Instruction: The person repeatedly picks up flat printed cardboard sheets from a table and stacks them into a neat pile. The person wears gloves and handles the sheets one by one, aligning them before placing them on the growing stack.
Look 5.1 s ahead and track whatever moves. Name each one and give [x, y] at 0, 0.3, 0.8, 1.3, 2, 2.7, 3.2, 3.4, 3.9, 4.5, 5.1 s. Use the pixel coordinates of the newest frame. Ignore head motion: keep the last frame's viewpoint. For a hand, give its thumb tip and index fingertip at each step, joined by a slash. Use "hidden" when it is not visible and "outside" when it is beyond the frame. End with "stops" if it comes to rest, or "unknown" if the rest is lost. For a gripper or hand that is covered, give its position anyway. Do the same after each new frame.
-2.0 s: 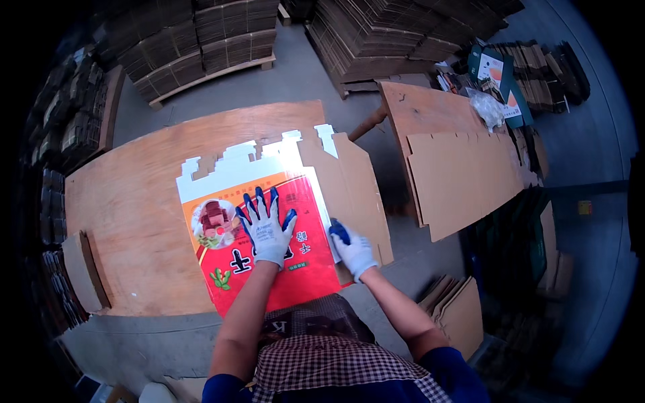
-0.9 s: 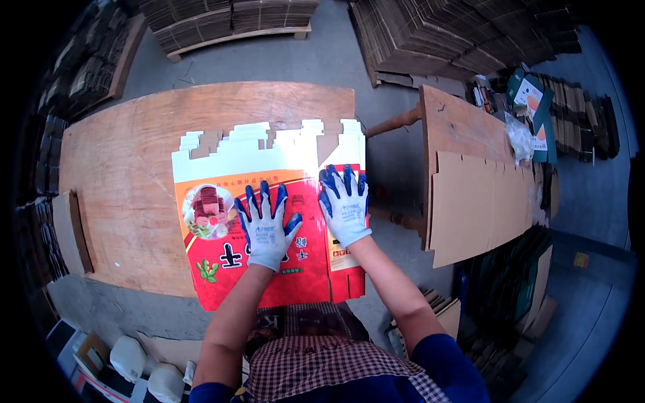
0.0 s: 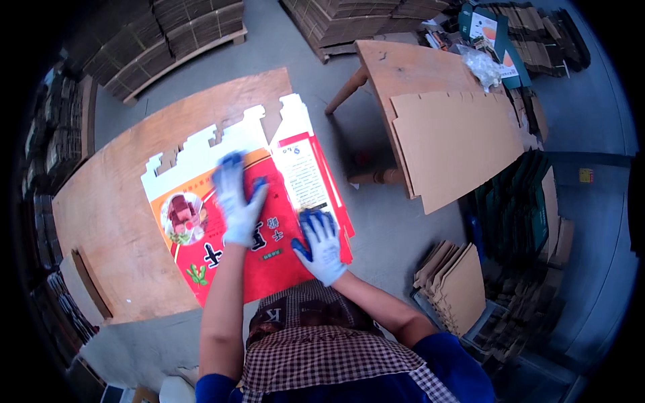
red printed cardboard sheet: [459, 144] [459, 144] [463, 142] [445, 152] [406, 144] [257, 212] [262, 206] [257, 207] [247, 211] [247, 211] [255, 208]
left hand: [257, 187]/[235, 164] [182, 224]/[162, 234] [183, 224]/[159, 231] [180, 231]/[161, 232] [199, 227]/[174, 222] [192, 223]/[171, 215] [271, 202]/[249, 177] [270, 205]/[248, 180] [271, 206]/[250, 183] [271, 200]/[253, 176] [295, 190]/[289, 163]
right hand: [295, 242]/[304, 215] [323, 200]/[345, 178] [395, 164]/[430, 155] [427, 185]/[434, 167] [598, 180]/[579, 136] [308, 209]/[315, 183] [376, 181]/[384, 171] [371, 191]/[368, 178] [298, 186]/[296, 160] [295, 187]/[292, 166] [305, 256]/[306, 234]

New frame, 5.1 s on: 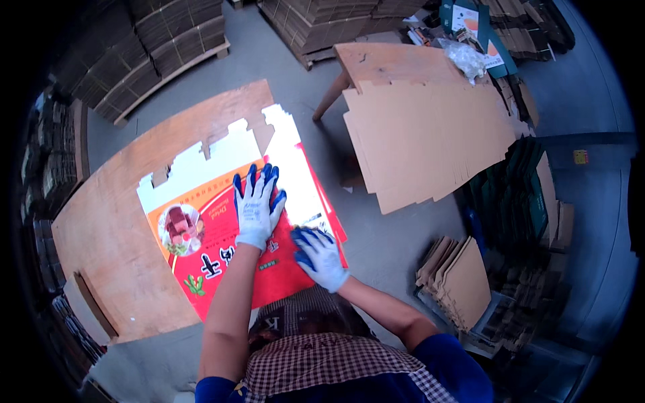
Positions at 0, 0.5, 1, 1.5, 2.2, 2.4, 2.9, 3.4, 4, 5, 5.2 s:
red printed cardboard sheet: [425, 144] [427, 144] [475, 142] [239, 222] [249, 214] [236, 221] [240, 221] [239, 221] [223, 213] [223, 213] hidden
red printed cardboard sheet: hidden hidden hidden [431, 134] [431, 134] [431, 134] [431, 134] [431, 134] [432, 141] [247, 179] [225, 220]
left hand: [282, 196]/[274, 170] [187, 246]/[156, 247] [193, 241]/[163, 246] [176, 250]/[167, 242] [272, 209]/[253, 185] [273, 211]/[254, 187] [276, 210]/[256, 187] [276, 182]/[268, 160] [203, 221]/[171, 211] [200, 224]/[175, 230] [184, 236]/[179, 228]
right hand: [297, 261]/[297, 238] [366, 186]/[380, 161] [606, 225]/[604, 181] [305, 234]/[308, 206] [363, 179]/[361, 171] [315, 193]/[312, 174] [278, 188]/[273, 162] [281, 198]/[281, 172] [362, 175]/[390, 148] [281, 204]/[276, 186] [279, 219]/[278, 203]

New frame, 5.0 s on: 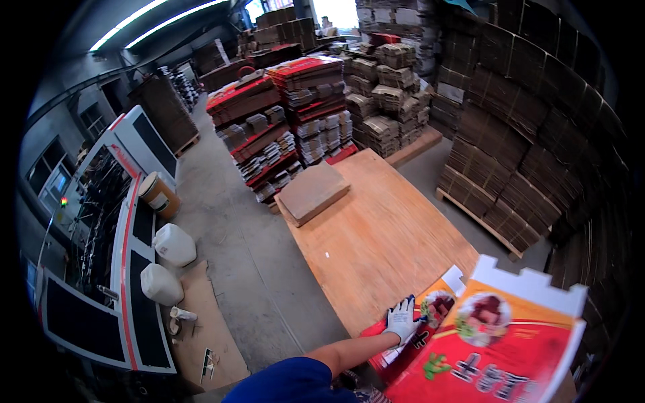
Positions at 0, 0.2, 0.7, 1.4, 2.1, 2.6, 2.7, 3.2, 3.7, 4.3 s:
red printed cardboard sheet: [494, 348] [441, 339] [440, 334] [445, 350] [433, 346] stops
left hand: [425, 318]/[412, 296] [410, 305]/[409, 297] [417, 311]/[412, 293] [458, 362]/[468, 344] unknown
right hand: [480, 372]/[484, 364] [445, 374]/[453, 368] [444, 381]/[457, 375] outside/[489, 400] [467, 367]/[480, 358] [463, 366]/[477, 356] [459, 368]/[474, 362] outside outside unknown

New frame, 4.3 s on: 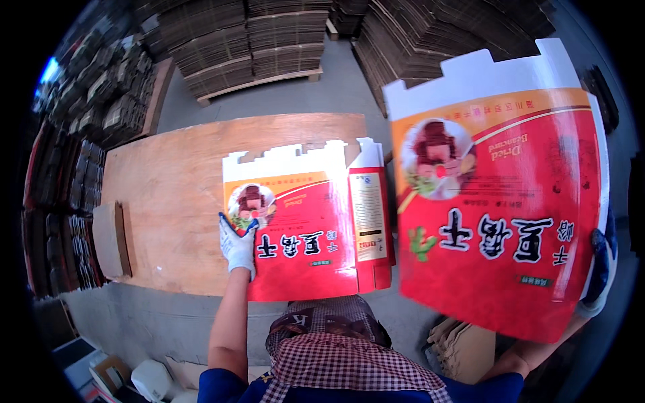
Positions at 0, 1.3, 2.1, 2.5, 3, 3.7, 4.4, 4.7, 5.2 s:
red printed cardboard sheet: [499, 196] [308, 223] [305, 223] [303, 227] [302, 225] [299, 221] [299, 221] [299, 221] hidden
red printed cardboard sheet: [495, 207] [495, 207] [495, 207] [495, 207] [495, 207] [487, 207] [503, 206] [372, 202] [311, 221]
left hand: [255, 225]/[219, 214] [238, 220]/[216, 210] [338, 222]/[329, 198] [341, 223]/[331, 199] [347, 196]/[347, 175] [341, 198]/[336, 176] [240, 221]/[208, 217] [242, 221]/[217, 220] [268, 221]/[247, 204]
right hand: [600, 233]/[596, 205] [352, 232]/[363, 212] [399, 219]/[398, 206] [349, 205]/[352, 183] [347, 210]/[353, 187] [424, 242]/[455, 224] [563, 222]/[563, 204] [500, 216]/[501, 195] [350, 227]/[360, 209]

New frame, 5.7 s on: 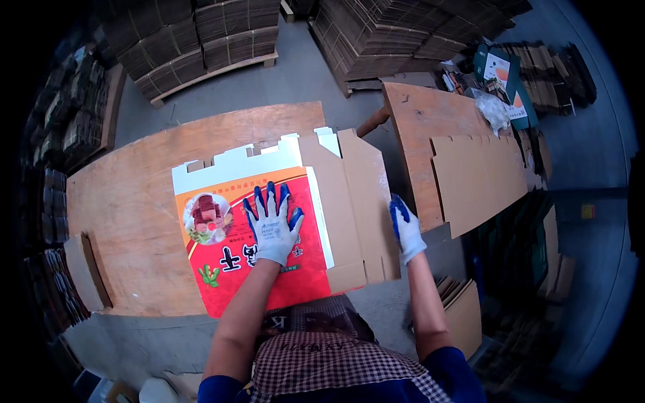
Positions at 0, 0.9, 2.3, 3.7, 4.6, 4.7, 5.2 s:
red printed cardboard sheet: [482, 181] [482, 181] [455, 189] [277, 220] [268, 228] [269, 227] [261, 227]
left hand: [300, 215]/[284, 190] [307, 210]/[298, 186] [310, 211]/[305, 177] [308, 217]/[296, 189] [309, 222]/[298, 194] [310, 219]/[299, 192] [310, 195]/[306, 170]
right hand: [392, 205]/[392, 197] [314, 200]/[317, 173] [415, 236]/[421, 219] [347, 234]/[352, 215] [314, 190]/[313, 169] [314, 191]/[314, 168] [306, 246]/[310, 224]

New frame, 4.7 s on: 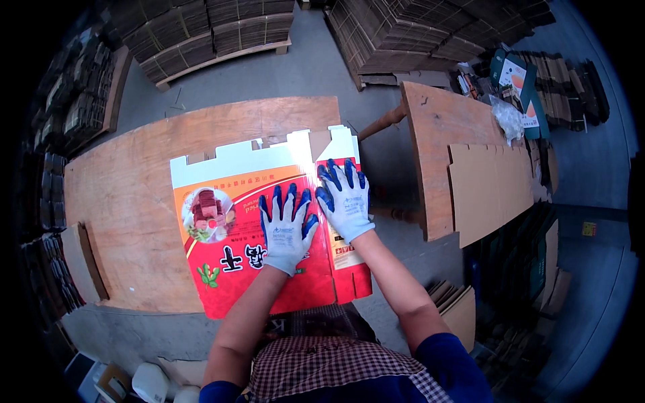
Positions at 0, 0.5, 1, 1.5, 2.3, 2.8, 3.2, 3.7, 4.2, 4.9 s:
red printed cardboard sheet: [271, 225] [263, 223] [257, 216] [257, 216] [257, 216] hidden hidden hidden hidden hidden
red printed cardboard sheet: [493, 191] [493, 191] [498, 193] [458, 208] [452, 236] [273, 244] [277, 236] [271, 235] [268, 234] [281, 228]
left hand: [315, 223]/[306, 194] [317, 198]/[314, 171] [313, 202]/[310, 172] [307, 201]/[301, 171] [204, 238]/[182, 236] [205, 236]/[181, 230] [314, 221]/[296, 190] [316, 223]/[301, 197] [314, 219]/[312, 192] [316, 209]/[311, 181]
right hand: [322, 194]/[323, 169] [310, 250]/[316, 228] [451, 208]/[471, 211] [397, 252]/[417, 230] [540, 328]/[557, 300] [335, 262]/[345, 238] [371, 247]/[380, 230] [338, 210]/[340, 183] [321, 207]/[322, 183] [389, 248]/[418, 231]

